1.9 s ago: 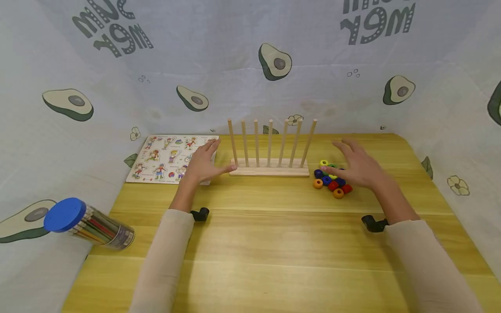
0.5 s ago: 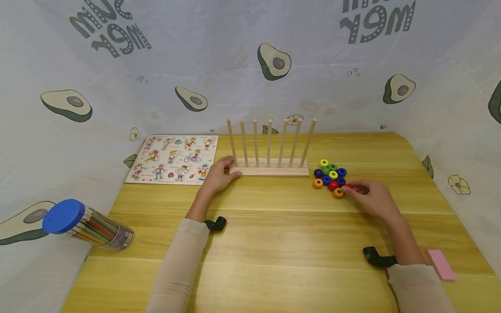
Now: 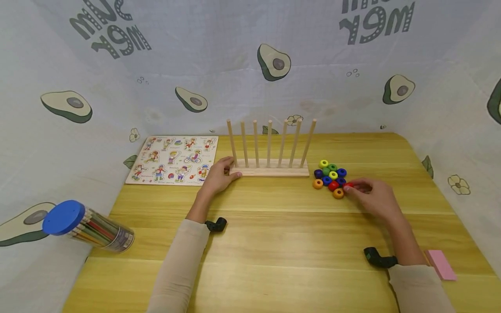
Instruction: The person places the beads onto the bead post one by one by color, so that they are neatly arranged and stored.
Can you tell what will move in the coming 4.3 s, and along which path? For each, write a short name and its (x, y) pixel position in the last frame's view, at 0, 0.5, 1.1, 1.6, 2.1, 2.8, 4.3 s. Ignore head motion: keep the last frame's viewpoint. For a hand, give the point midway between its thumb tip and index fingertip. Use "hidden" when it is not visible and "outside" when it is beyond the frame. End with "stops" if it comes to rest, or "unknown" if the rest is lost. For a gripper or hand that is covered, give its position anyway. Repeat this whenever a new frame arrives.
red bead: (349, 185) (342, 169) (301, 142) (267, 124) (242, 119) (231, 121) (241, 167)
right hand: (358, 187) (353, 169) (311, 143) (276, 125) (251, 119) (238, 121) (347, 161)

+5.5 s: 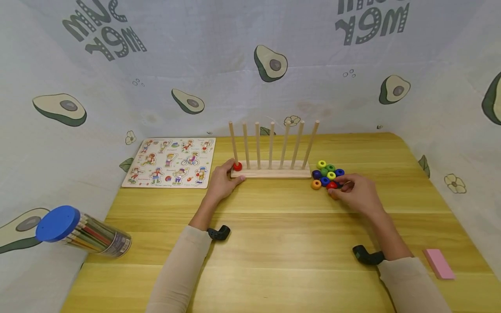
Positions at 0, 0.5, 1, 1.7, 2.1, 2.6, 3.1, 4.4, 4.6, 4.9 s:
red bead: (332, 185) (333, 184) (337, 174) (329, 151) (303, 137) (271, 121) (245, 120) (239, 165) stops
right hand: (343, 188) (344, 185) (346, 175) (337, 151) (311, 137) (279, 121) (252, 121) (255, 122) (272, 121) (307, 126)

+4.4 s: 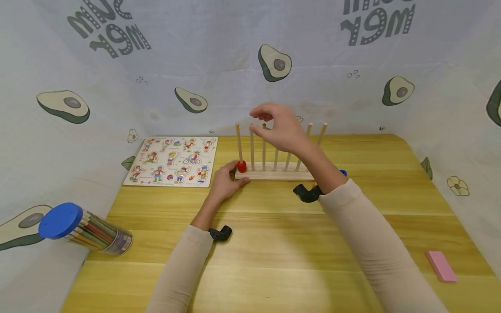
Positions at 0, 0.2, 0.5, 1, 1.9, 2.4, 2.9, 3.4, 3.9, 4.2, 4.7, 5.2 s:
dark purple bead: (342, 183) (342, 183) (342, 183) (342, 183) (342, 183) (341, 183) (341, 183) (343, 167) (320, 141) (291, 128) (264, 118) (252, 123)
right hand: (259, 122) (277, 121) (311, 126) (351, 156) (356, 179) (353, 181) (353, 184) (353, 168) (330, 143) (301, 129) (272, 119) (260, 124)

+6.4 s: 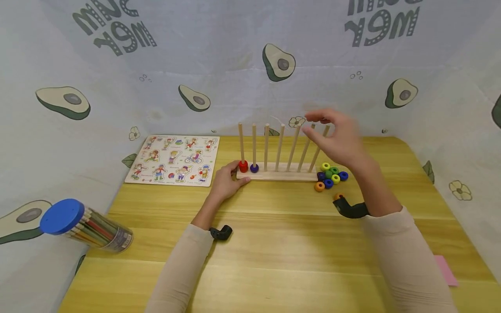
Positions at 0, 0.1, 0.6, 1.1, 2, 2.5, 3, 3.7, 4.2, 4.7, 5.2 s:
dark purple bead: (321, 177) (321, 177) (321, 177) (321, 177) (321, 175) (322, 174) (333, 165) (326, 131) (280, 123) (259, 120) (255, 124)
right hand: (314, 123) (325, 124) (357, 147) (353, 167) (330, 173) (330, 175) (342, 165) (338, 132) (290, 124) (267, 120) (263, 122)

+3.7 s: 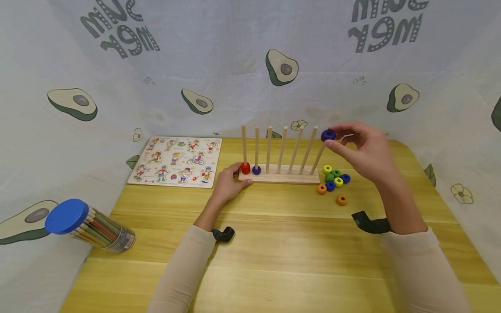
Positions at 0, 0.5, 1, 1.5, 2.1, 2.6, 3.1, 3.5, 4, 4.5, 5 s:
dark purple bead: (328, 136) (282, 127) (261, 124) (257, 127) (256, 166) stops
right hand: (340, 138) (292, 128) (269, 124) (265, 126) (273, 126) (298, 129) (337, 145) (357, 159) (361, 171) (358, 177) (356, 178)

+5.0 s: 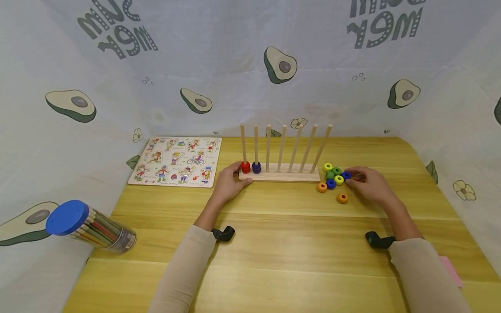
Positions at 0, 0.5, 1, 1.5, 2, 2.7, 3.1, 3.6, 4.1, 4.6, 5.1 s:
blue bead: (346, 177) (349, 172) (348, 148) (311, 126) (278, 122) (270, 125) (267, 169) stops
right hand: (357, 176) (359, 172) (360, 149) (322, 126) (287, 122) (277, 126) (281, 123) (307, 123) (348, 141) (351, 168) (347, 180)

